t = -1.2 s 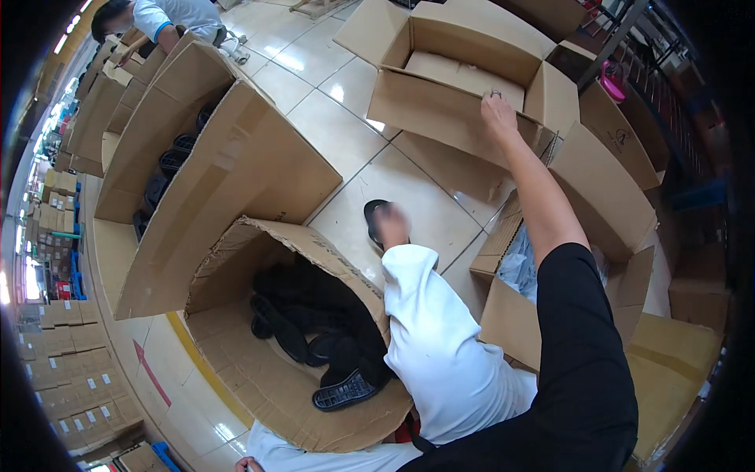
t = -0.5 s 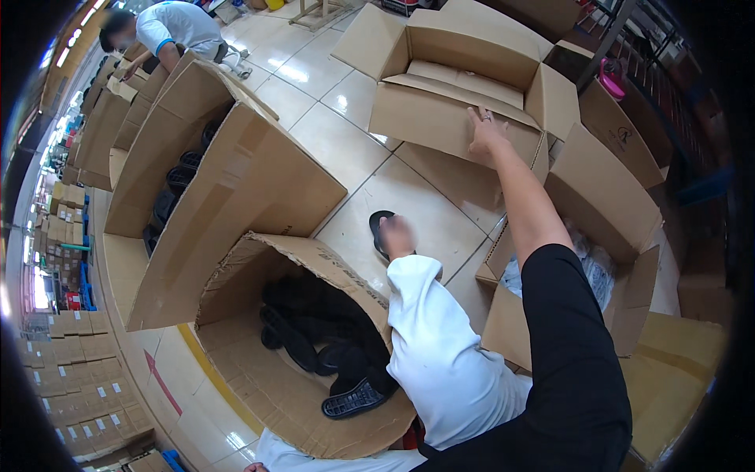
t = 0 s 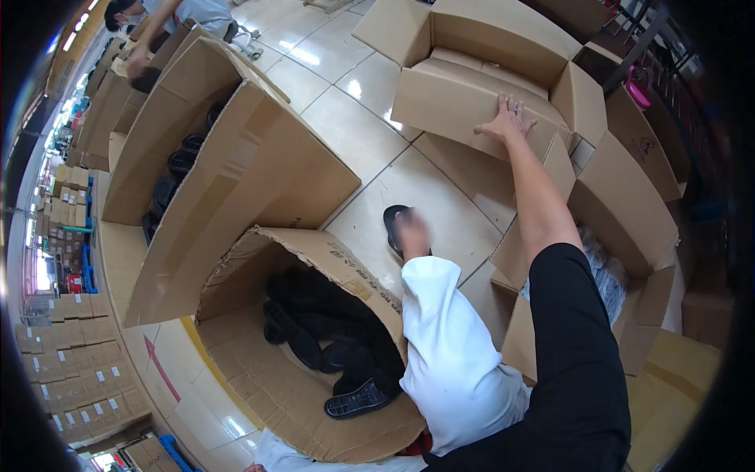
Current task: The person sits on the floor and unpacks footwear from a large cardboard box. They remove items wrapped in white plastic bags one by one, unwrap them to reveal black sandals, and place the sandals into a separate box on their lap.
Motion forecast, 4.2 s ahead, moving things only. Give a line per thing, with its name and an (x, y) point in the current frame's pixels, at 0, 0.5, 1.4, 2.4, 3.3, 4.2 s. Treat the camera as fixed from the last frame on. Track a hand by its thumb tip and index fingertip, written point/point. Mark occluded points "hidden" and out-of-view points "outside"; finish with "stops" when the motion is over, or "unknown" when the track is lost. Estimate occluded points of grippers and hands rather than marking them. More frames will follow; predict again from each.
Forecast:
empty open cardboard box: (484, 80) (489, 76) (494, 94) (497, 120) (556, 134) (556, 134)
left hand: (259, 468)/(259, 469) (258, 467)/(257, 466) (257, 464)/(255, 464) (251, 457)/(247, 455) (236, 454)/(239, 456) (239, 455)/(242, 459)
right hand: (480, 134)/(503, 94) (498, 112)/(521, 83) (498, 152)/(503, 117) (498, 120)/(511, 99) (584, 302)/(611, 316) (579, 308)/(607, 306)

